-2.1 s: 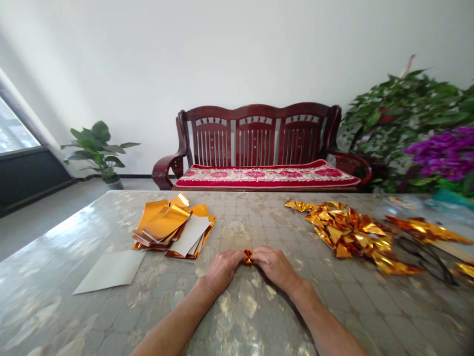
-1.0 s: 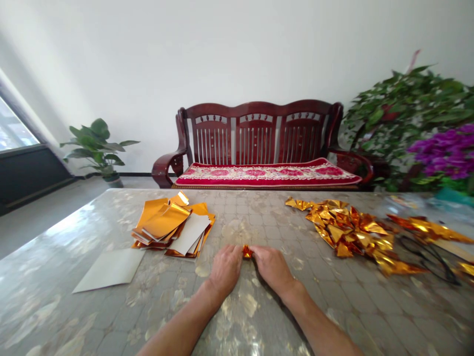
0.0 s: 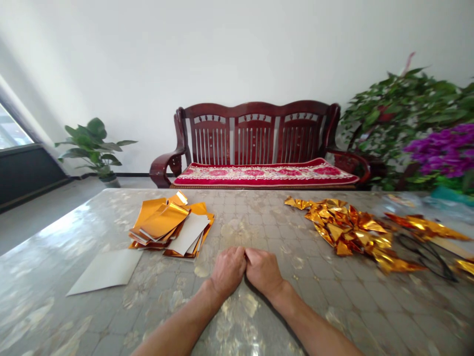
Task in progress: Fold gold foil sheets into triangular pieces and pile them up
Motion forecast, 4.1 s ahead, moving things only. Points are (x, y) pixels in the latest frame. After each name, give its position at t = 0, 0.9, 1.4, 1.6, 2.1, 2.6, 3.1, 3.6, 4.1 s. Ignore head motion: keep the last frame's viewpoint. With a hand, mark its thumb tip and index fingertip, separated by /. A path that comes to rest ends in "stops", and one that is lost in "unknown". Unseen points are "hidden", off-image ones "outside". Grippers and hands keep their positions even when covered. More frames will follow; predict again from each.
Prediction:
left hand: (242, 255)/(243, 261) (239, 249)/(244, 250) (240, 250)/(243, 253) (237, 247)/(239, 250) (236, 249)/(242, 248) (239, 251)/(244, 252) (237, 250)/(241, 255) stops
right hand: (249, 255)/(246, 261) (249, 249)/(240, 247) (250, 251)/(242, 249) (253, 250)/(246, 237) (250, 252)/(249, 255) (252, 252)/(249, 255) (257, 250)/(252, 253) stops

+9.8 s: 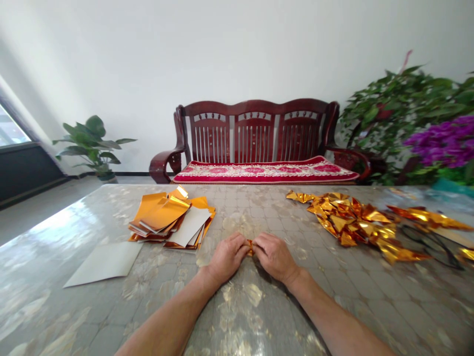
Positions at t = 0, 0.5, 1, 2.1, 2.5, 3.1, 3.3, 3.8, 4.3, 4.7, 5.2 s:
folded gold foil piece: (250, 246) (251, 245) (250, 242) (249, 237) (264, 220) (276, 216) (277, 216) (277, 213) (293, 208) (349, 204) hidden
left hand: (249, 245)/(248, 252) (248, 247)/(251, 249) (243, 244)/(251, 244) (238, 241)/(243, 241) (230, 237)/(235, 228) (234, 241)/(239, 242) (234, 241)/(239, 243) stops
right hand: (254, 243)/(255, 252) (256, 245)/(253, 251) (263, 245)/(252, 246) (265, 240)/(254, 241) (278, 227)/(274, 225) (287, 224)/(284, 224) (288, 223)/(285, 224) (289, 223)/(285, 221) (303, 217)/(299, 215) (360, 211)/(356, 207) (344, 227)/(334, 219)

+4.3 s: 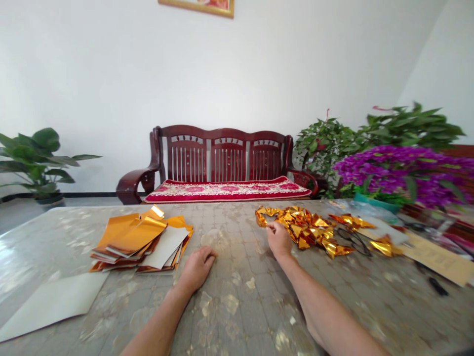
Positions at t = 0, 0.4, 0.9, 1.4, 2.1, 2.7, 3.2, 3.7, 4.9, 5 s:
folded gold foil piece: (262, 221) (302, 214) hidden hidden hidden hidden hidden hidden hidden hidden
pile of folded gold foil triangles: (304, 226) (304, 226) (304, 224) (313, 222) (319, 226) (319, 226) (318, 226) (306, 226) (303, 223) (302, 222)
left hand: (211, 257)/(216, 260) (212, 257)/(216, 260) (212, 257)/(216, 261) (213, 257)/(216, 260) (195, 245)/(200, 238) (188, 247)/(185, 239) (189, 247)/(188, 240) (189, 248)/(188, 241) stops
right hand: (270, 228)/(267, 226) (308, 219)/(306, 216) (299, 232)/(292, 227) (307, 234)/(301, 233) (264, 235)/(261, 232) (282, 224)/(278, 218) (339, 220)/(338, 221) (308, 218)/(304, 220) (299, 225)/(288, 217) (299, 227)/(284, 215)

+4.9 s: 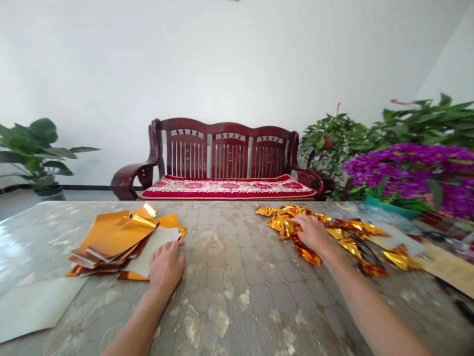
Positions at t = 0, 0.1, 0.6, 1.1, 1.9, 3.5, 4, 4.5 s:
right hand: (304, 230)/(291, 220) (303, 233)/(287, 218) (293, 219)/(289, 219) (294, 225)/(293, 224) (306, 223)/(307, 222) (311, 225)/(310, 227) (326, 242)/(313, 231) (318, 235)/(310, 230)

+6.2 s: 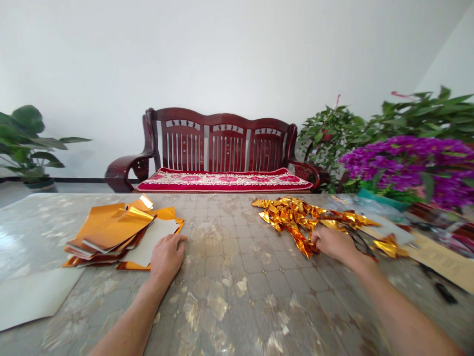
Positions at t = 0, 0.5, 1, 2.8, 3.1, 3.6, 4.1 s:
right hand: (322, 242)/(312, 243) (316, 230)/(306, 229) (311, 229)/(304, 228) (302, 228)/(301, 228) (304, 243)/(312, 244) (308, 250)/(311, 251) (313, 248)/(312, 250)

